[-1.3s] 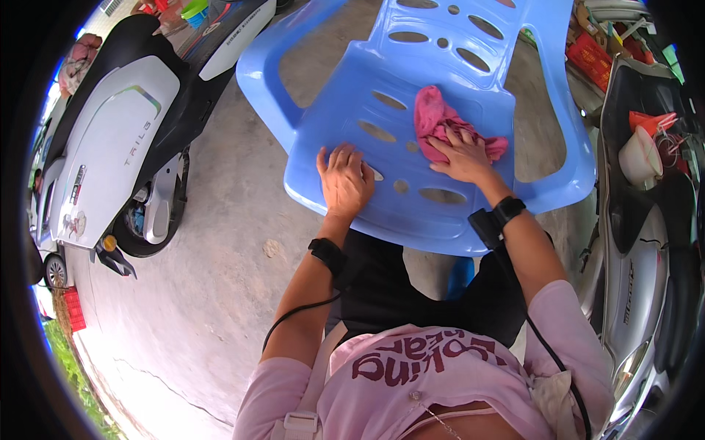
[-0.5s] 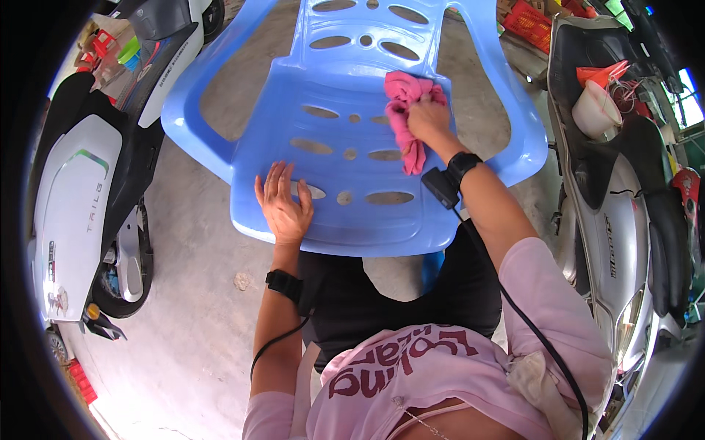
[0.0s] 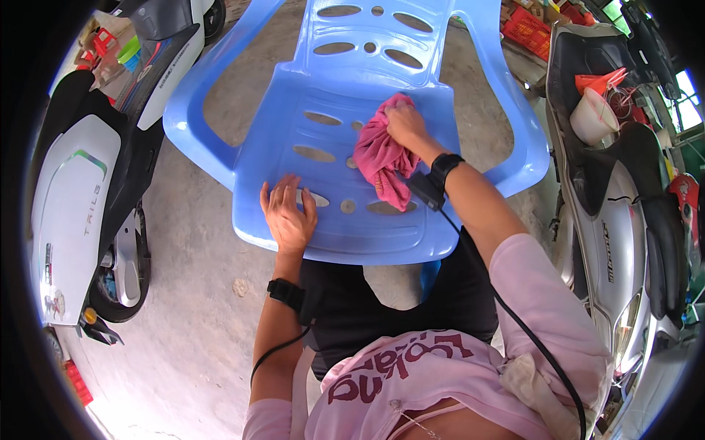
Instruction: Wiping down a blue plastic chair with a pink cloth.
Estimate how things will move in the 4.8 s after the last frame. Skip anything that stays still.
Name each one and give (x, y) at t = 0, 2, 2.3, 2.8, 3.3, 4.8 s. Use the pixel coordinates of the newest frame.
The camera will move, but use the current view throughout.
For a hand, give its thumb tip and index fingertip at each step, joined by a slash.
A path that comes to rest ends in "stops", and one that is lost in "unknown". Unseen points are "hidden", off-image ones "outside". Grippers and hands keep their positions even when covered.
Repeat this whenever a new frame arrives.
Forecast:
blue plastic chair: (357, 119) (363, 127) stops
pink cloth: (384, 152) (380, 219) (434, 199) (441, 234) (434, 212) (493, 192)
right hand: (395, 106)/(394, 99) (374, 225)/(376, 208) (408, 205)/(415, 180) (439, 204)/(442, 182) (427, 199)/(435, 180) (498, 206)/(525, 192)

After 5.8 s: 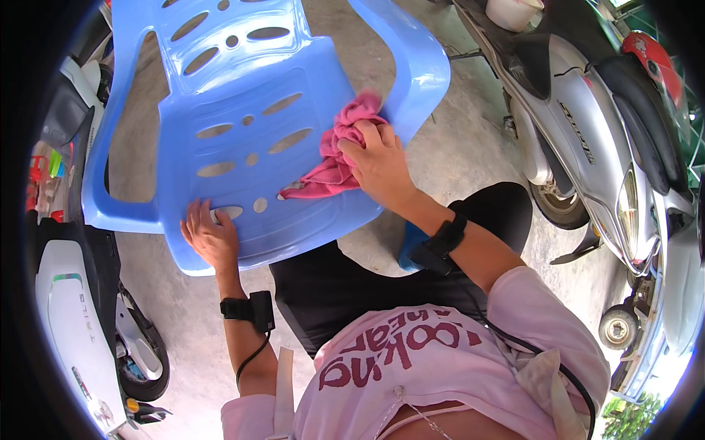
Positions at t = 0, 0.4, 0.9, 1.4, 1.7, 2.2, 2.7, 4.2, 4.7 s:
blue plastic chair: (248, 119) (246, 119) (244, 119) (248, 118) (250, 114) (255, 38) (256, 26) (267, 24) (264, 28)
pink cloth: (344, 152) (306, 182) (307, 192) (394, 161) (407, 159) (472, 75) outside (407, 131) (391, 177)
left hand: (214, 210)/(206, 199) (214, 210)/(205, 199) (227, 211)/(215, 197) (328, 248)/(325, 208) (307, 235)/(306, 189) (228, 104)/(241, 45) (220, 83)/(237, 33) (212, 63)/(244, 15) (222, 65)/(239, 28)
right hand: (359, 151)/(347, 135) (311, 228)/(282, 181) (338, 204)/(310, 176) (419, 167)/(398, 130) (430, 156)/(413, 118) (503, 62)/(495, 47) (360, 21)/outside (433, 92)/(405, 91) (377, 183)/(375, 152)

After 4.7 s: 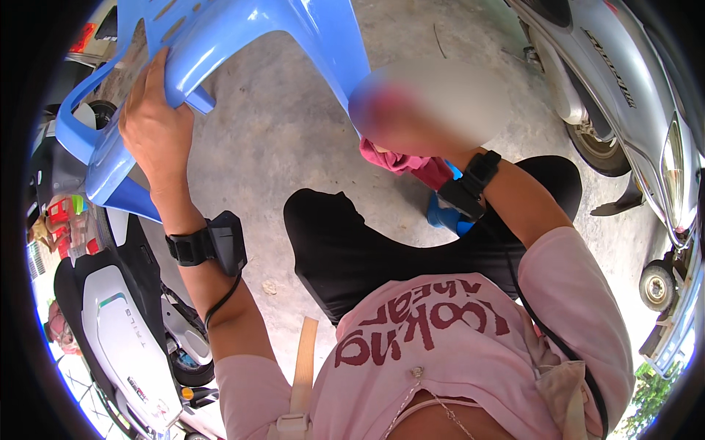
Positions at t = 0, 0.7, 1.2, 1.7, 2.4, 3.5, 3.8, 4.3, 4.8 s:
blue plastic chair: (193, 31) (183, 43) (186, 43) (188, 56) (183, 44) (195, 49) (193, 40) (186, 43) (145, 77)
pink cloth: (397, 132) (416, 169) (394, 145) (411, 132) (421, 141) (388, 171) (404, 198) (337, 86) (316, 25)
left hand: (167, 84)/(165, 45) (168, 88)/(166, 49) (168, 87)/(167, 47) (172, 100)/(172, 58) (162, 90)/(161, 46) (156, 108)/(162, 56) (155, 97)/(157, 51) (162, 95)/(161, 51) (186, 100)/(178, 64)
right hand: (381, 142)/(375, 107) (412, 135)/(396, 136) (388, 153)/(367, 129) (395, 107)/(381, 102) (404, 129)/(388, 132) (367, 153)/(363, 159) (388, 182)/(382, 183) (335, 97)/(339, 65) outside

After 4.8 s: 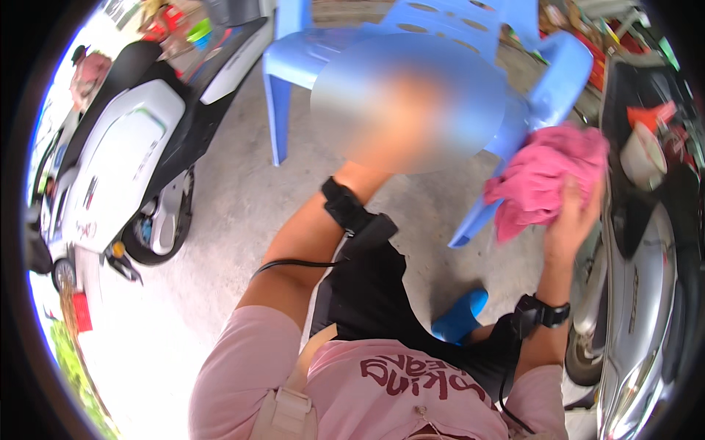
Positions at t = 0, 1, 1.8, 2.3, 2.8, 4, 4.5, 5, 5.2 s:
blue plastic chair: (430, 60) (401, 129) (415, 129) (423, 127) (426, 133) (422, 133) (421, 133) (425, 131) (427, 130)
pink cloth: (545, 176) (410, 218) (471, 167) (448, 178) (444, 187) (372, 187) (305, 167) (299, 171) (287, 171)
left hand: (432, 108)/(453, 85) (382, 253)/(395, 233) (434, 252)/(449, 221) (437, 195)/(429, 156) (410, 200)/(411, 178) (337, 181)/(328, 160) (309, 172)/(282, 164) (289, 179)/(287, 169) (280, 188)/(297, 183)
right hand: (581, 168)/(591, 148) (410, 232)/(411, 200) (475, 164)/(481, 143) (479, 209)/(480, 187) (485, 221)/(487, 203) (475, 222)/(478, 206) (474, 220)/(477, 204) (469, 224)/(472, 201) (437, 258)/(432, 218)

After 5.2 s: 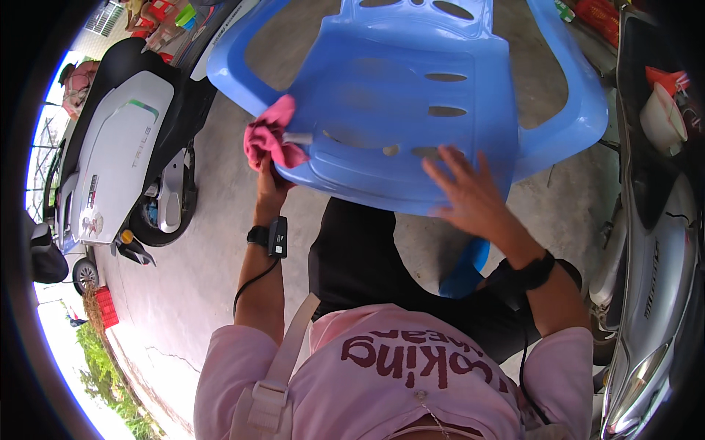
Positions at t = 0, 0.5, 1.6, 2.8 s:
blue plastic chair: (405, 73) (405, 75) outside outside
pink cloth: (271, 136) (264, 147) (272, 54) (280, 64)
left hand: (265, 154)/(284, 146) (267, 152)/(277, 146) (281, 82)/(284, 80) (273, 60)/(276, 57)
right hand: (431, 212)/(421, 168) (428, 198)/(401, 176) (501, 22)/outside (499, 29)/outside

